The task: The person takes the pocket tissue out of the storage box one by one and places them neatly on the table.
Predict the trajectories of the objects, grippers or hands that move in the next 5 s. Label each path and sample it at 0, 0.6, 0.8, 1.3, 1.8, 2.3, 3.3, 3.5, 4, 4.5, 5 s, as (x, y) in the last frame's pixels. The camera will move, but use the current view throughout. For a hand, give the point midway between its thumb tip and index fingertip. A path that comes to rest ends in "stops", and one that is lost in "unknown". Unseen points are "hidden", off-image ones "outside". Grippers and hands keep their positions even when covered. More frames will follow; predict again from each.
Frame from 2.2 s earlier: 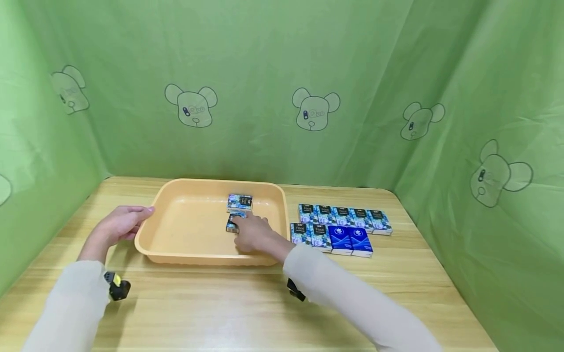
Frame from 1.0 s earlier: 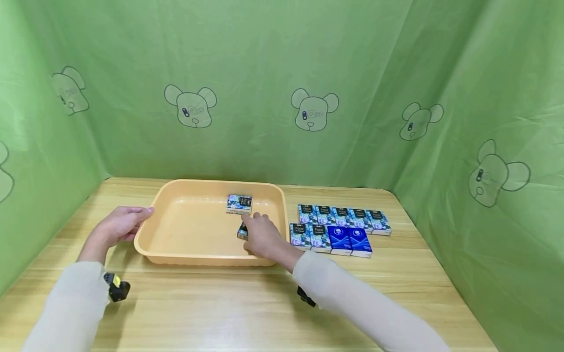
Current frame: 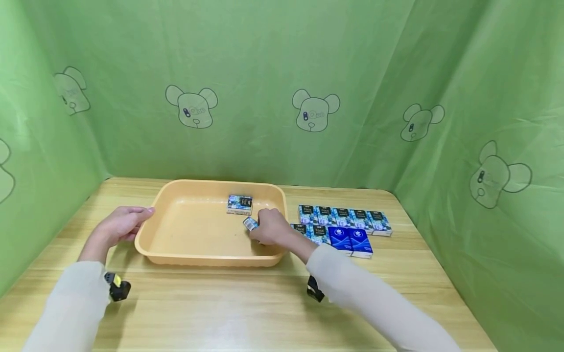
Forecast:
blue floral pocket tissue pack: (253, 228) (259, 232) (259, 232) (259, 232) (270, 213) (297, 200) (369, 218) (379, 226) (385, 241) (382, 246) (381, 246)
right hand: (269, 232) (275, 222) (270, 220) (274, 223) (285, 205) (313, 193) (383, 209) (394, 217) (403, 233) (403, 238) (404, 239)

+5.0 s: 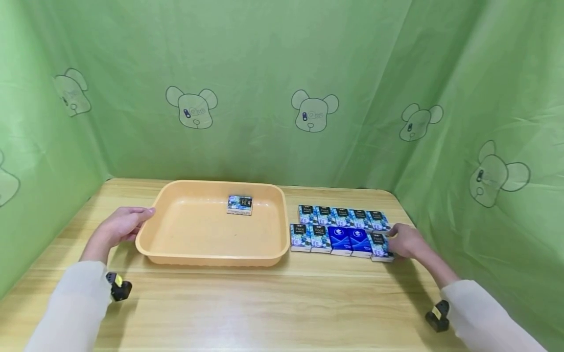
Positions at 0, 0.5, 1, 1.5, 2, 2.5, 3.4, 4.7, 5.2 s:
right hand: (404, 238) (396, 244) (394, 242) (394, 241) (394, 241) (384, 228) (314, 203) (267, 215) (256, 210)

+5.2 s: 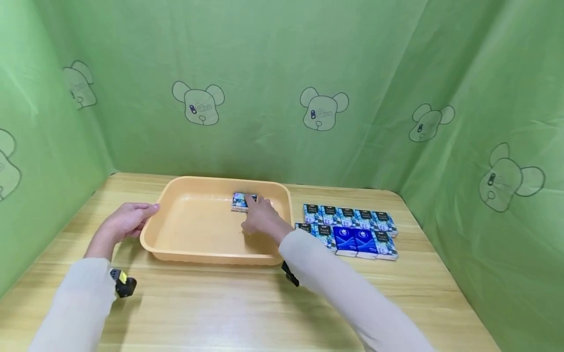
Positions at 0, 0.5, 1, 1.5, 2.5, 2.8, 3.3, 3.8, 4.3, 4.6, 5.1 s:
blue floral pocket tissue pack: (244, 201) (245, 202) (248, 206) (252, 214) (255, 226) (255, 227) (255, 227) (256, 229) (261, 233) stops
right hand: (261, 209) (258, 213) (265, 216) (270, 223) (275, 234) (277, 234) (275, 233) (275, 234) (276, 234) (278, 230) (275, 228)

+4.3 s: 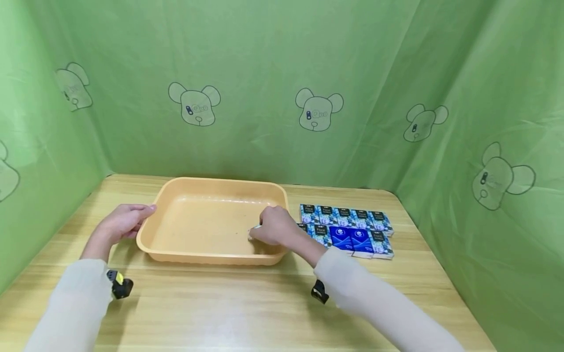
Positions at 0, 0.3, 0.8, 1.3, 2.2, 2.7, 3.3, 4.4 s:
blue floral pocket tissue pack: (257, 234) (260, 236) (261, 233) (262, 234) (294, 193) (333, 192) (371, 199) (406, 248)
right hand: (273, 234) (275, 231) (271, 229) (280, 227) (310, 189) (348, 187) (386, 193) (418, 235)

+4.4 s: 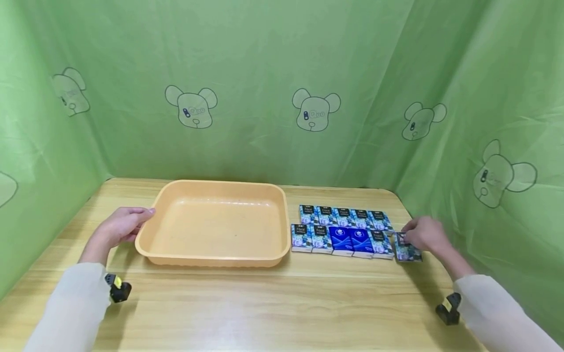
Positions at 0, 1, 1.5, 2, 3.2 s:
right hand: (418, 234) (415, 238) (422, 233) (420, 246) (414, 239)

